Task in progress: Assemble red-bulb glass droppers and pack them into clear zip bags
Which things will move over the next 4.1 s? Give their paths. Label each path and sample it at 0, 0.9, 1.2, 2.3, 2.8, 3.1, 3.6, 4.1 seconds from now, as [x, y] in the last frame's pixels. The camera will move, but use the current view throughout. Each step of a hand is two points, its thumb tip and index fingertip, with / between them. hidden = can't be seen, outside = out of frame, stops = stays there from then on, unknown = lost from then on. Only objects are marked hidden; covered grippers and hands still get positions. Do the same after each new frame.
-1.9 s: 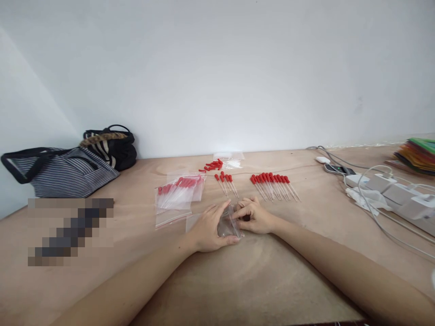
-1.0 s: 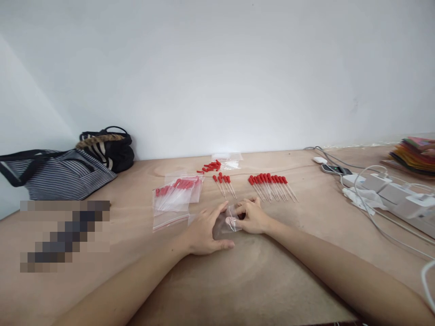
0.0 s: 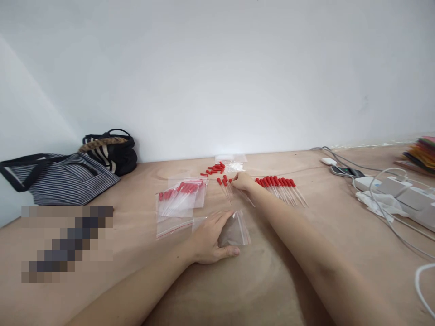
red-bulb glass dropper: [232, 187] [261, 212] [249, 215] [223, 226] stops
red-bulb glass dropper: [236, 190] [236, 190] [236, 190] [236, 190] [236, 188] [243, 193] [261, 204] [238, 225]
left hand: [239, 254]/[235, 213] [238, 246]/[237, 212] [238, 246]/[236, 212] [233, 245]/[232, 210] [229, 255]/[226, 214] [226, 241]/[227, 214] stops
right hand: [232, 185]/[233, 184] [265, 189]/[266, 193] [257, 202]/[261, 202] [235, 221]/[237, 209] [231, 187]/[237, 180] unknown

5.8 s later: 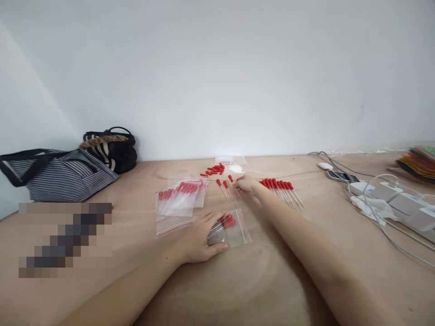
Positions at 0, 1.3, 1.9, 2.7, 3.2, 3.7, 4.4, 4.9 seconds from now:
red-bulb glass dropper: [234, 186] [232, 232] [224, 231] hidden hidden hidden hidden hidden
red-bulb glass dropper: [228, 191] [228, 191] [228, 191] [234, 189] [263, 211] [242, 225] [228, 229] hidden
right hand: [236, 188]/[234, 185] [242, 233]/[241, 228] [239, 206]/[240, 204] [233, 191]/[231, 187] [269, 198]/[269, 193] [251, 218]/[251, 215] [234, 234]/[242, 223] [230, 187]/[232, 188]

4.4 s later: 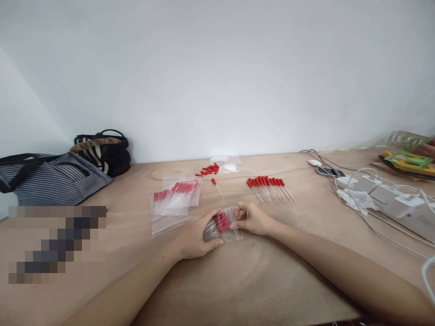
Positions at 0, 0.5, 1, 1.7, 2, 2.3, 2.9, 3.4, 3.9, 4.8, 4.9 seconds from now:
clear zip bag: [220, 226] [219, 226] [220, 225] [220, 225] [219, 227] [218, 225] [220, 230] [233, 203] [230, 200] [226, 198] [225, 199]
red-bulb glass dropper: [217, 188] [217, 188] [225, 197] [241, 214] [231, 227] [223, 230] [216, 238] hidden hidden hidden hidden
left hand: [220, 242]/[222, 211] [221, 243]/[221, 212] [221, 246]/[220, 214] [221, 243]/[220, 212] [221, 242]/[220, 212] [221, 242]/[221, 212] [225, 250]/[227, 218] [222, 213]/[228, 205] [219, 215]/[220, 218] [223, 213]/[226, 213] [224, 213]/[226, 213]
right hand: [228, 231]/[236, 220] [224, 186]/[226, 187] unknown

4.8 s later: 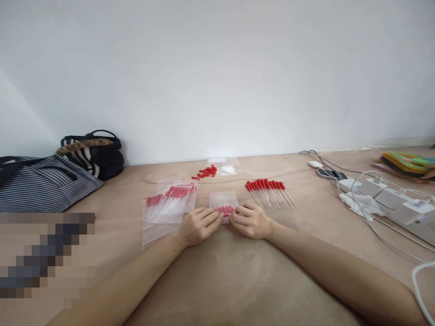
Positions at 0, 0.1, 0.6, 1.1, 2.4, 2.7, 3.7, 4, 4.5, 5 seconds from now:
clear zip bag: [224, 206] [222, 206] [224, 207] [228, 206] [215, 184] [229, 190] stops
clear zip bag: [173, 192] [173, 192] [173, 192] [173, 192] [173, 192] [173, 192] [164, 181] [180, 182] [220, 228] [208, 241]
left hand: [220, 220]/[223, 220] [221, 220]/[223, 220] [216, 221]/[221, 222] [215, 220]/[221, 218] [213, 186]/[211, 186] [226, 189]/[220, 182] [161, 175]/[159, 176] [182, 183]/[178, 182] [216, 261]/[211, 236] [238, 257]/[224, 221]
right hand: [231, 222]/[233, 224] [230, 222]/[231, 222] [231, 221]/[231, 221] [230, 221]/[228, 220] [249, 201]/[250, 188] [250, 203]/[246, 196] [244, 208]/[239, 207] [241, 211]/[239, 197] [235, 223]/[227, 207] [248, 228]/[247, 230]

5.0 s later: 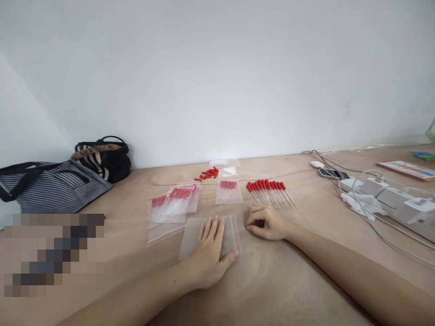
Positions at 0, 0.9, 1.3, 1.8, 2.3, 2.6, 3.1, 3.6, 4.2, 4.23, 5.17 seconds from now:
clear zip bag: [209, 237] [210, 236] [210, 235] [207, 235] [210, 234] [211, 234] [212, 233] [214, 233] [217, 231] stops
left hand: [239, 254]/[225, 220] [237, 256]/[229, 216] [237, 257]/[229, 216] [243, 266]/[234, 214] [242, 263]/[232, 209] [241, 261]/[229, 208] [235, 261]/[227, 207] [234, 257]/[228, 211] [233, 249]/[229, 213] stops
right hand: [248, 226]/[248, 228] [241, 234]/[236, 236] [242, 232]/[236, 233] [239, 238]/[231, 236] [239, 238]/[233, 234] [240, 236]/[234, 237] [242, 267]/[219, 234] [241, 270]/[221, 249] [258, 187]/[264, 181] [258, 187]/[264, 181] [259, 188]/[259, 187]

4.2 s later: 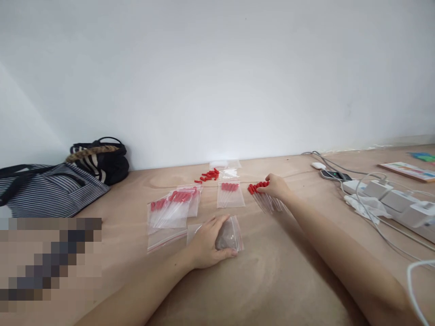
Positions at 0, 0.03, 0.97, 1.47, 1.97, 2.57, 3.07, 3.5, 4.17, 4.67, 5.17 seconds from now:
pair of red-bulb glass droppers: [268, 196] [268, 196] [265, 195] [259, 205] [250, 219] [254, 220] hidden hidden [248, 221] [251, 215] [242, 222]

